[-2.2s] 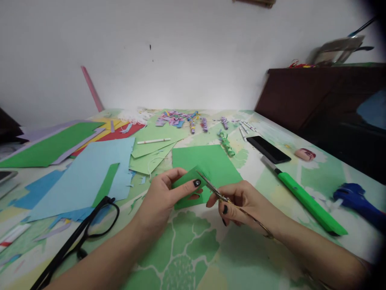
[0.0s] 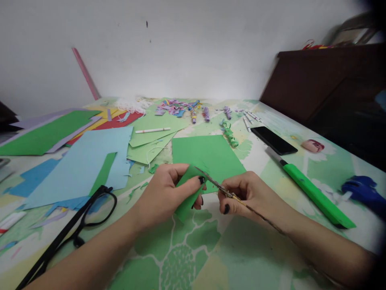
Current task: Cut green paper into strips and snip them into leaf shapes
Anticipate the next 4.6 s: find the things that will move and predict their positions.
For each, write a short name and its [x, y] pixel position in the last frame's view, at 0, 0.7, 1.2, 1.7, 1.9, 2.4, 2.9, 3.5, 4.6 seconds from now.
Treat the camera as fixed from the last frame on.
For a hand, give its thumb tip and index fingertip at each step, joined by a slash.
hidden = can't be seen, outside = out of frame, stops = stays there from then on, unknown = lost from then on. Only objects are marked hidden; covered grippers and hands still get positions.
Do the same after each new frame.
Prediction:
small green paper piece: [189, 193] [188, 195] [188, 193] [188, 193] [188, 193] [188, 194] [188, 194] [190, 185] [188, 184]
left hand: [203, 181]/[202, 195] [203, 180]/[202, 195] [202, 179]/[201, 193] [201, 180]/[200, 194] [202, 180]/[201, 194] [203, 180]/[201, 194] [203, 180]/[201, 194] [201, 175]/[204, 185] [199, 174]/[201, 185]

